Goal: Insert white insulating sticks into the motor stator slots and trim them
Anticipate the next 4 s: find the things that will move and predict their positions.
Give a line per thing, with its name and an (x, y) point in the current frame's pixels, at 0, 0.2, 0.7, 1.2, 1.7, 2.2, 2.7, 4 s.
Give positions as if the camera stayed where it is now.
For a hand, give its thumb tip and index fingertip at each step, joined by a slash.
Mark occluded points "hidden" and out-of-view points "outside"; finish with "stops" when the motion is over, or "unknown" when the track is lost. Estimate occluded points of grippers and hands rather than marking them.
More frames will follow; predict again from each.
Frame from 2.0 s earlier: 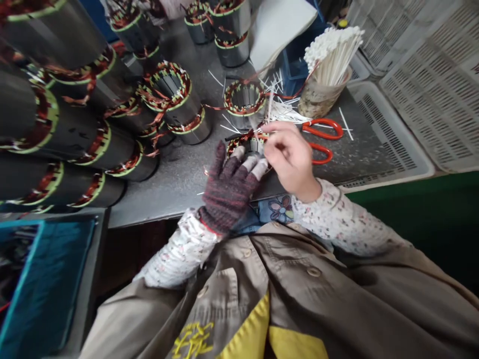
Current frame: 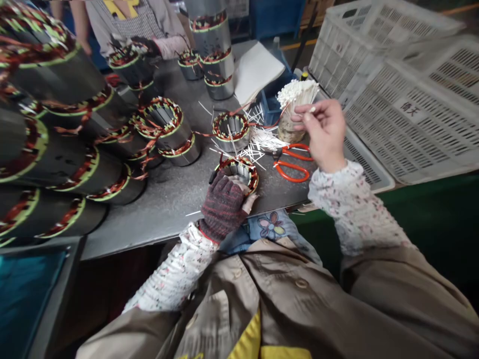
copper-wound motor stator: (236, 178) (237, 179) (237, 179) (236, 179) (235, 179) (234, 177) (233, 183) (224, 186)
red-handled scissors: (289, 161) (289, 161) (289, 161) (289, 161) (289, 161) (289, 161) (289, 161) (270, 179)
white insulating stick: (309, 113) (272, 173) (267, 203) (256, 194) (256, 188) (261, 192) (243, 186) hidden
left hand: (255, 193)/(248, 192) (256, 195)/(248, 188) (255, 194)/(248, 173) unknown
right hand: (300, 115)/(302, 118) (285, 195)/(283, 202) (285, 208)/(287, 223) (259, 190)/(261, 199) (255, 189)/(261, 197) (268, 197)/(271, 211) (245, 151)/(244, 170) (262, 176)/(257, 165)

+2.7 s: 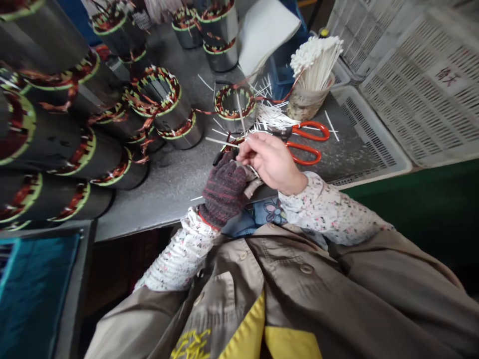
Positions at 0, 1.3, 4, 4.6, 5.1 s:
copper-wound motor stator: (239, 165) (229, 168) hidden (173, 162) (173, 162)
copper-wound motor stator: (235, 108) (235, 108) hidden (246, 163) (246, 162)
red-handled scissors: (301, 140) (278, 161) (306, 149) stops
pile of white stick offcuts: (272, 116) (272, 116) (260, 103) (270, 114) (270, 114)
left hand: (261, 182)/(251, 180) (249, 192)/(235, 178) unknown
right hand: (254, 125)/(251, 150) (269, 158)/(264, 146) (249, 145)/(242, 140) (308, 66)/(305, 70) (302, 211)/(292, 213)

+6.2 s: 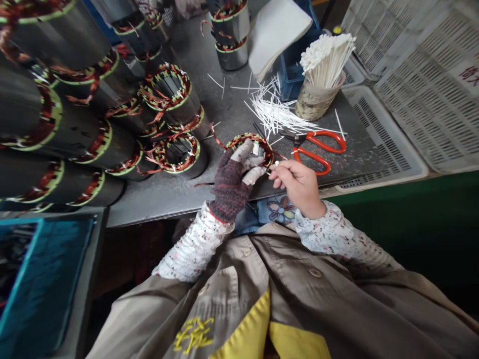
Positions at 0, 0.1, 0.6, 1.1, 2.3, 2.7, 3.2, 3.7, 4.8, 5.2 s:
copper-wound motor stator: (249, 157) (248, 156) (247, 156) (248, 156) (257, 156) (261, 160) (250, 154) stops
white insulating stick: (269, 171) (267, 171) (261, 175) (271, 175) (269, 142) (264, 137) hidden hidden hidden hidden
white insulating stick: hidden hidden hidden hidden hidden hidden (319, 112) (283, 180) (265, 169) (273, 177)
left hand: (260, 169)/(257, 146) (260, 170)/(264, 162) (259, 175)/(267, 168) (262, 174)/(261, 171) unknown
right hand: (273, 167)/(268, 174) (272, 170)/(265, 179) (262, 175)/(273, 185) (289, 175)/(295, 195) (264, 174)/(269, 175) (304, 76)/(312, 78) (316, 112)/(315, 117) (306, 200)/(302, 205) (269, 168)/(273, 178) (273, 176)/(279, 191)

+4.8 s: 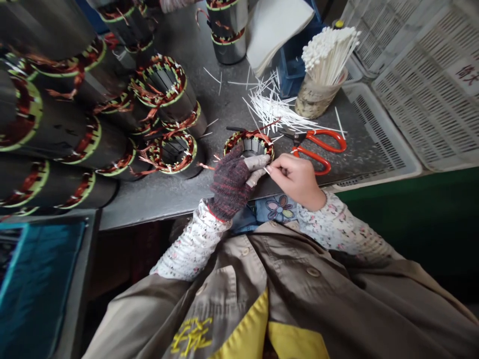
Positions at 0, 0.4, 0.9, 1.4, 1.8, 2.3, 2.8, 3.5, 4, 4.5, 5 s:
copper-wound motor stator: (249, 154) (250, 156) (254, 155) (255, 155) (261, 154) (249, 153) stops
white insulating stick: (266, 170) (276, 179) (278, 169) (274, 145) hidden hidden hidden hidden hidden hidden hidden
white insulating stick: hidden hidden hidden hidden hidden (318, 109) (280, 184) (284, 181) (274, 169) (286, 201) (287, 197)
left hand: (265, 170)/(272, 161) (263, 172)/(267, 164) (274, 174)/(273, 171) (247, 171)/(252, 169) (260, 182)/(257, 179) (270, 172)/(263, 167) (268, 173)/(263, 147) (268, 173)/(263, 144) (265, 175)/(263, 143) (266, 175)/(260, 144) (268, 175)/(264, 144)
right hand: (270, 169)/(275, 179) (276, 178)/(282, 194) (290, 133)/(288, 157) (270, 176)/(264, 175) (314, 74)/(321, 82) (314, 113)/(310, 116) (301, 195)/(297, 206) (304, 184)/(297, 199) (302, 176)/(290, 190) (270, 192)/(267, 170) (274, 187)/(269, 178)

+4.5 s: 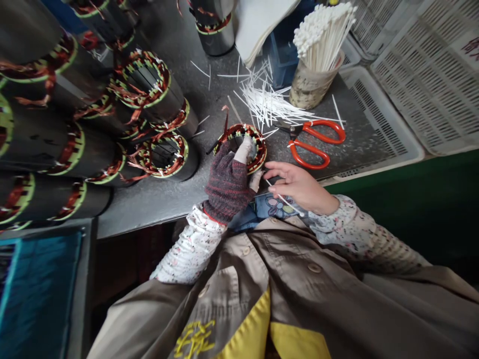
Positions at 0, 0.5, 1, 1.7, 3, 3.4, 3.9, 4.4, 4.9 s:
yellow-handled awl: hidden hidden hidden hidden outside (294, 169) (284, 178) (394, 106) (350, 45)
white insulating stick: (284, 198) (284, 194) (283, 187) (279, 187) hidden hidden hidden hidden hidden
left hand: (261, 173)/(252, 141) (263, 172)/(256, 140) (261, 172)/(254, 141) (262, 172)/(254, 141) (256, 163)/(253, 135) (261, 164)/(253, 132) (260, 166)/(251, 135) (262, 164)/(259, 132) (258, 162)/(262, 130)
right hand: (267, 190)/(263, 167) (270, 185)/(265, 175) (270, 177)/(273, 188) (266, 174)/(269, 186) outside (315, 174)/(306, 173) (293, 187)/(285, 185) (398, 110)/(401, 115) (353, 44)/(353, 42)

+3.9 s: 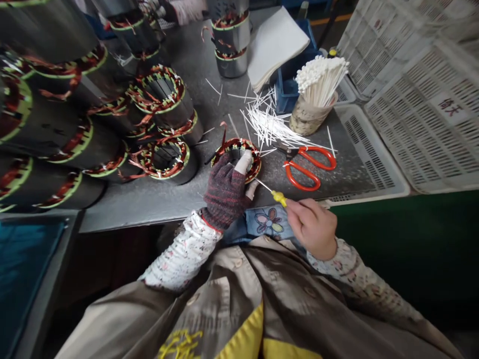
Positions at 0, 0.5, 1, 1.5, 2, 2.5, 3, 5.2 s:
copper-wound motor stator: (237, 163) (242, 159) (245, 157) (242, 157) (239, 163) (239, 164) (238, 165) (248, 166)
yellow-handled awl: (276, 195) (377, 146) (346, 89) (342, 75) hidden hidden hidden hidden
white insulating stick: hidden hidden hidden (378, 68) (332, 137) (278, 201) (258, 183) (258, 175)
left hand: (256, 181)/(250, 152) (258, 179)/(258, 151) (254, 177)/(261, 150) (256, 177)/(259, 151) (260, 180)/(255, 155) (253, 183)/(252, 154) (253, 184)/(252, 156) (265, 190)/(257, 186)
right hand: (284, 205)/(277, 202) (381, 150)/(384, 155) (349, 88)/(349, 86) (375, 48)/(359, 63) (322, 113)/(312, 130) (265, 190)/(268, 200) (248, 185)/(264, 181) (272, 150)/(286, 166)

